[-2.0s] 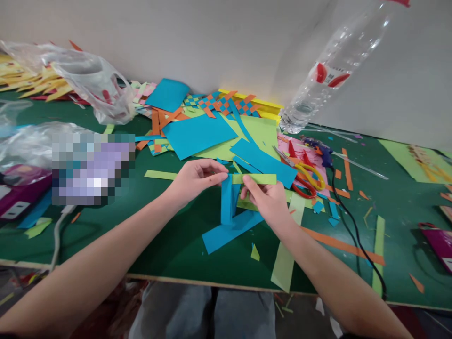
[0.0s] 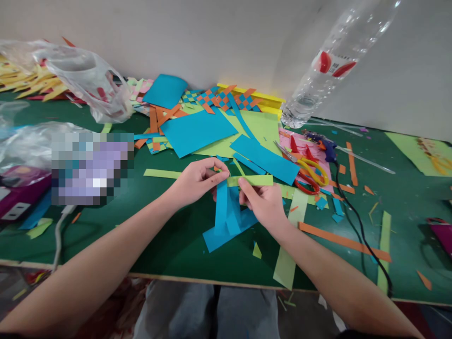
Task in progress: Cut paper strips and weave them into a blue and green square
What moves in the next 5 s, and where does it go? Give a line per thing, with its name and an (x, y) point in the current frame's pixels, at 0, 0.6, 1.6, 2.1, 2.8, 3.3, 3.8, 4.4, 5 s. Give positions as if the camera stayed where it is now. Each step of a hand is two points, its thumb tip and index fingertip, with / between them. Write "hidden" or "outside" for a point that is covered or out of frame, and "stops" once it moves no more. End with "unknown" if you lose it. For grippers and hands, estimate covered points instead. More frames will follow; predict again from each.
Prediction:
woven piece of green and blue paper strips: (230, 194) (237, 185) (245, 177) (248, 175) (232, 191) stops
left hand: (231, 174)/(226, 177) (232, 175)/(230, 172) (232, 186)/(231, 191) (234, 190)/(229, 205) (228, 171)/(233, 168) (230, 179)/(231, 174) (230, 180)/(231, 174) (229, 176)/(230, 174) (228, 175)/(232, 172)
right hand: (240, 180)/(242, 205) (250, 173)/(250, 200) (257, 170)/(255, 193) (260, 167)/(257, 190) (243, 177)/(246, 205) (243, 176)/(246, 204) (243, 180)/(245, 206) (241, 180)/(241, 199) (242, 180)/(242, 199)

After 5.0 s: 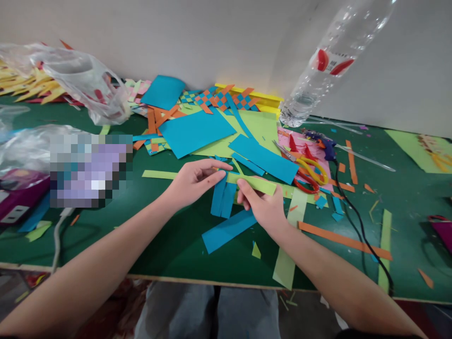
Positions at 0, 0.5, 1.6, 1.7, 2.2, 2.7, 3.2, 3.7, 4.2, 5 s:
woven piece of green and blue paper strips: (228, 190) (228, 192) (228, 190) (228, 189) (227, 190) (229, 189) (227, 189) (226, 187) (225, 192) (210, 170)
left hand: (226, 175)/(230, 172) (229, 180)/(232, 175) (229, 176)/(227, 173) (229, 177)/(225, 179) (229, 177)/(227, 180) (228, 178)/(227, 180) (228, 178)/(226, 180) (227, 176)/(222, 180) (228, 179)/(231, 173) (208, 157)/(207, 153)
right hand: (239, 180)/(240, 199) (239, 180)/(238, 197) (234, 185)/(233, 183) (235, 185)/(233, 185) (233, 185)/(229, 182) (230, 187)/(229, 191) (227, 192)/(228, 190) (242, 178)/(241, 174) (240, 180)/(239, 177) (233, 205)/(233, 198)

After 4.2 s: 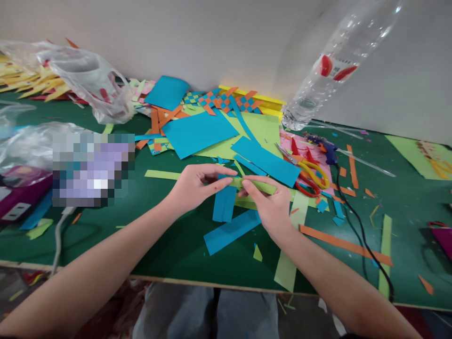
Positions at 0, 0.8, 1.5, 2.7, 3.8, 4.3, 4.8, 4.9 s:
woven piece of green and blue paper strips: (228, 194) (213, 171) (201, 152) (210, 168) (217, 187) (217, 197) (217, 201) (218, 201)
short folded blue paper strip: hidden hidden hidden (268, 144) (269, 165) (260, 177) (256, 180) (256, 181)
long wide blue paper strip: (234, 232) (234, 232) (242, 202) (247, 204) stops
folded light green paper strip: (247, 202) (247, 202) (242, 187) (251, 191) stops
left hand: (232, 181)/(234, 175) (212, 158)/(210, 154) (193, 141)/(192, 136) (210, 155)/(210, 148) (222, 172)/(222, 169) (226, 183)/(226, 181) (227, 188)/(229, 186) (227, 189)/(229, 186)
right hand: (244, 183)/(242, 179) (236, 208)/(236, 200) (237, 195)/(237, 189) (275, 159)/(277, 157) (290, 147)/(290, 168) (270, 157)/(281, 173) (266, 159)/(279, 176) (266, 159)/(279, 178)

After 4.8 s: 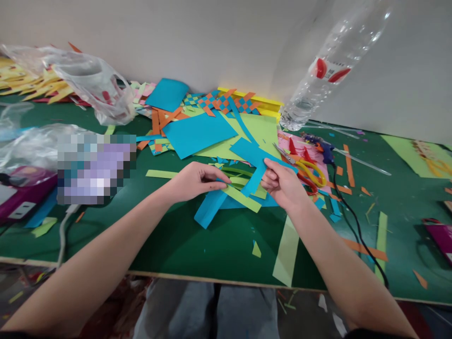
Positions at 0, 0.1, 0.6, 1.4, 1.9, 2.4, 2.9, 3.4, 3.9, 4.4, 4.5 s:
woven piece of green and blue paper strips: (217, 199) (217, 199) (217, 199) (217, 200) (214, 190) (214, 187) (214, 186) (215, 184) stops
short folded blue paper strip: (254, 179) (254, 179) (255, 181) (249, 186) (269, 175) (259, 180) (257, 176) (259, 171) (260, 169) (262, 166) (262, 165)
left hand: (226, 187)/(228, 184) (226, 187)/(228, 185) (226, 187)/(229, 185) (226, 189)/(228, 185) (223, 174)/(221, 173) (219, 169)/(218, 168) (219, 168)/(217, 167) (218, 166)/(216, 165) stops
right hand: (263, 158)/(276, 175) (263, 158)/(276, 176) (262, 162)/(277, 179) (256, 165)/(270, 182) (275, 152)/(289, 168) (265, 158)/(280, 177) (266, 156)/(279, 174) (268, 156)/(279, 175) (269, 156)/(280, 174) (271, 154)/(281, 171) (272, 154)/(282, 171)

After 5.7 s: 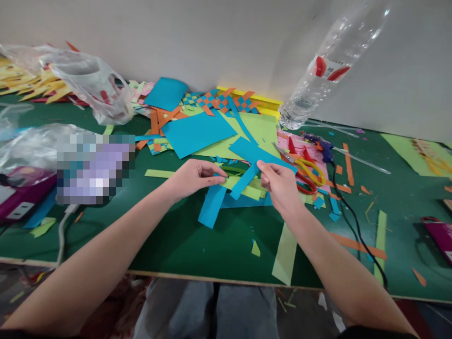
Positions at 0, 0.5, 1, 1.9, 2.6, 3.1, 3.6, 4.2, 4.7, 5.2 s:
short folded blue paper strip: (244, 181) (232, 198) (227, 197) (225, 211) (225, 203) (228, 207) (229, 212) (227, 206) stops
left hand: (226, 180)/(225, 178) (229, 185)/(227, 182) (225, 178)/(224, 175) (229, 186)/(227, 184) (227, 179)/(224, 177) (229, 185)/(227, 182) (231, 189)/(230, 184) (229, 185)/(227, 182) stops
right hand: (258, 161)/(265, 178) (237, 181)/(240, 180) (239, 181)/(231, 176) (231, 193)/(231, 184) (235, 184)/(234, 182) (235, 185)/(236, 185) (233, 188)/(234, 186) (235, 184)/(234, 188) stops

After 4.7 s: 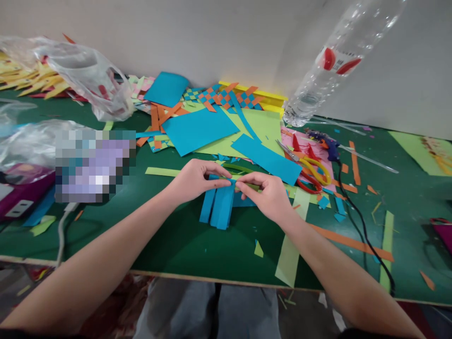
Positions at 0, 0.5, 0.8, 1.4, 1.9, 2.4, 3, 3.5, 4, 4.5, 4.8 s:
woven piece of green and blue paper strips: (217, 199) (218, 197) (219, 195) (219, 195) (220, 198) (220, 200) (222, 204) (223, 205) (223, 206) (226, 201) (225, 199)
short folded blue paper strip: (226, 205) (227, 204) (229, 200) (230, 200) (232, 204) (231, 205) (232, 210) (234, 210) (236, 211) (235, 207) (235, 206)
left hand: (232, 183)/(229, 179) (232, 183)/(227, 179) (232, 182)/(228, 177) (230, 179)/(228, 174) (232, 183)/(231, 179) (232, 184)/(230, 180) (234, 188)/(231, 184) (234, 189)/(229, 185) (234, 188)/(231, 182) (228, 174)/(227, 176) (229, 178)/(227, 178)

